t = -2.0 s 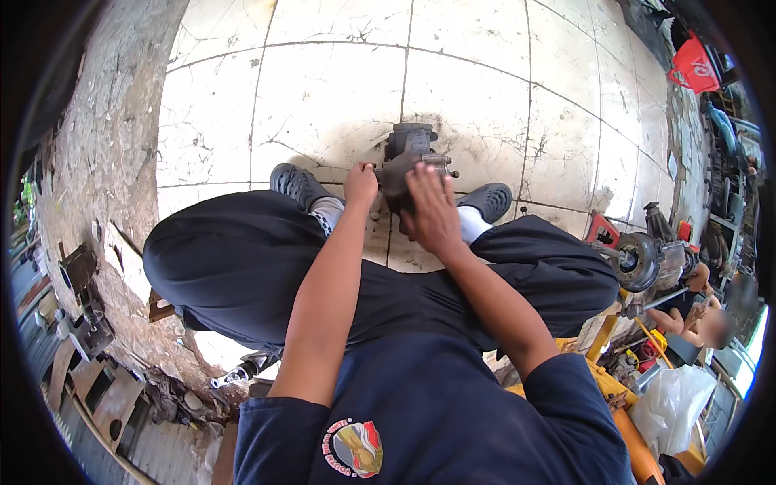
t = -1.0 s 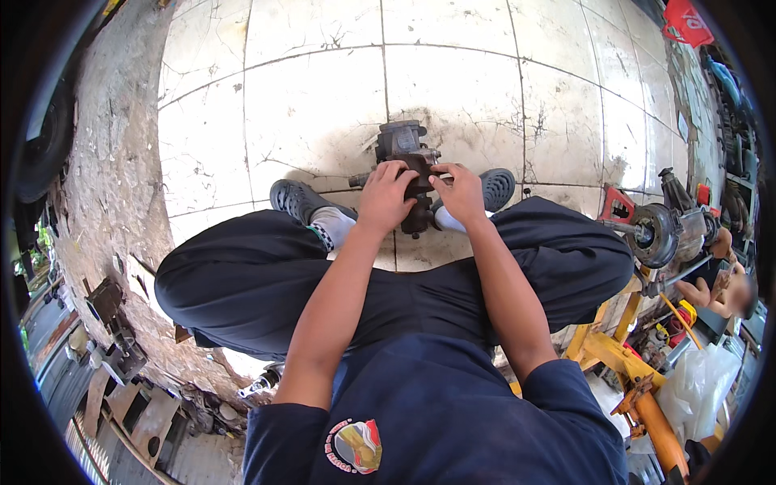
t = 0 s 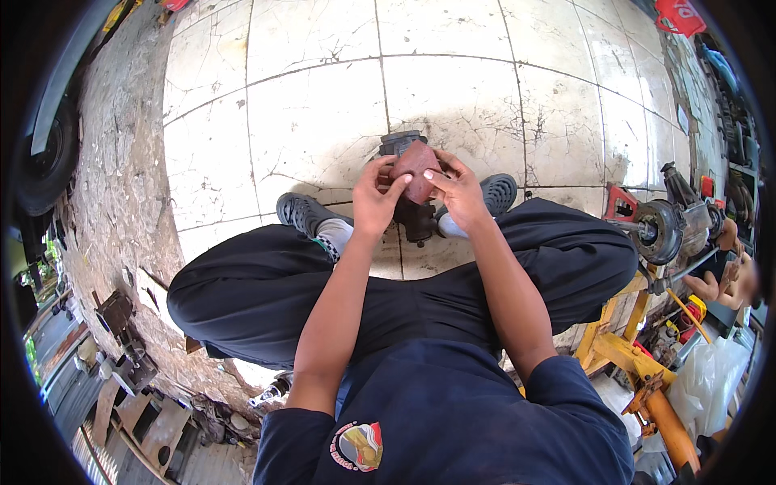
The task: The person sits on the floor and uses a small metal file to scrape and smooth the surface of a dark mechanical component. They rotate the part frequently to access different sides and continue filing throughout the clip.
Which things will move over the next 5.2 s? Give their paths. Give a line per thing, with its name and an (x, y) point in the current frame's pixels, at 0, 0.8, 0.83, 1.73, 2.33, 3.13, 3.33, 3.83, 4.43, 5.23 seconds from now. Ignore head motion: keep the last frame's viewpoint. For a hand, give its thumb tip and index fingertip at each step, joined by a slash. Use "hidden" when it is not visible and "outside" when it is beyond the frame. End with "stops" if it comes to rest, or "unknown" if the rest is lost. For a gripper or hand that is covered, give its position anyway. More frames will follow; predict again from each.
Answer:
dark metal gearbox housing: (409, 194) (409, 194) (409, 194) (409, 194) (402, 188) (402, 185) (405, 186) (403, 187) (404, 178) (426, 156)
reddish-brown sandpaper: (416, 170) (421, 172) (421, 171) (425, 180) (421, 185) (417, 187) (447, 163) (435, 157) (440, 153) (450, 147)
left hand: (409, 178)/(394, 159) (408, 180)/(410, 175) (408, 180)/(409, 174) (418, 188)/(411, 187) (366, 161)/(360, 163) (390, 181)/(376, 178) (396, 203)/(378, 175) (389, 206)/(370, 185) (402, 200)/(366, 198) (431, 148)/(398, 147)
right hand: (428, 171)/(429, 151) (427, 169)/(438, 155) (428, 169)/(439, 155) (425, 171)/(428, 162) (421, 183)/(434, 189) (416, 184)/(431, 194) (450, 161)/(455, 176) (439, 155)/(433, 167) (441, 152)/(437, 164) (446, 147)/(447, 147)

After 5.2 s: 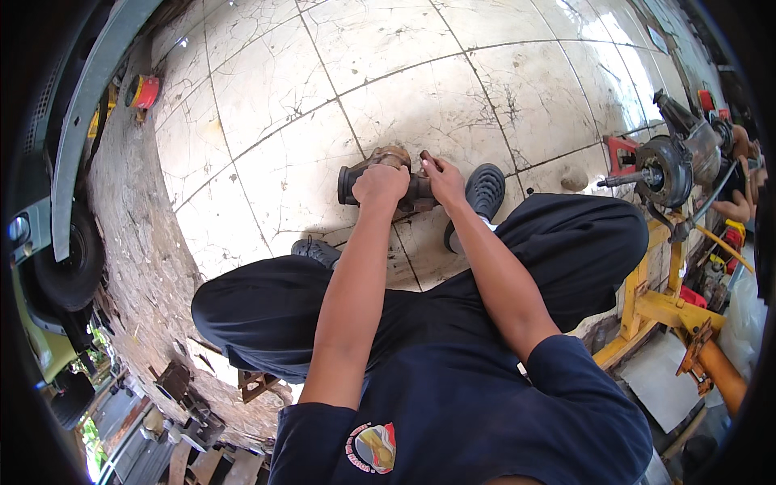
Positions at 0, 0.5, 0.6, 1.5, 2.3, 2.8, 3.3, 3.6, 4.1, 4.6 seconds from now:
dark metal gearbox housing: (388, 184) (392, 185) (385, 185) (388, 196) (388, 216) (381, 220) stops
reddish-brown sandpaper: (427, 159) (456, 168) (450, 169) (451, 180) (428, 172) (420, 201) stops
left hand: (406, 168)/(377, 176) (340, 154)/(323, 157) (329, 168)/(321, 170) (338, 194)/(334, 205) (368, 197)/(363, 196) (389, 191)/(392, 196) stops
right hand: (422, 161)/(426, 160) (451, 168)/(456, 170) (446, 169)/(452, 171) (446, 181)/(452, 187) (427, 177)/(427, 170) (415, 203)/(415, 202) (420, 204)/(423, 206) stops

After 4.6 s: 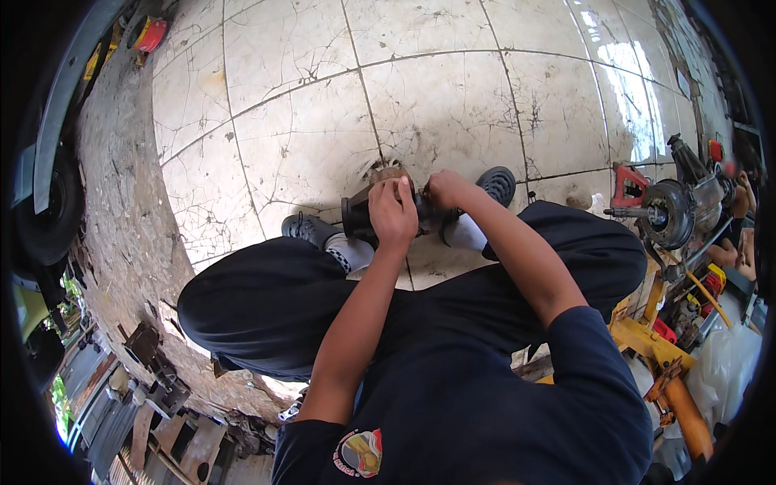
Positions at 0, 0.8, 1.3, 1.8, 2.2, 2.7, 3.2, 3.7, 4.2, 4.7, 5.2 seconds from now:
left hand: (405, 178)/(404, 182) (402, 184)/(402, 177) (400, 185)/(399, 177) (407, 188)/(406, 182) (406, 188)/(405, 183) (405, 188)/(406, 182) (404, 187)/(405, 183) (402, 190)/(399, 176) (402, 187)/(392, 164) (400, 191)/(389, 168) (403, 190)/(396, 168)

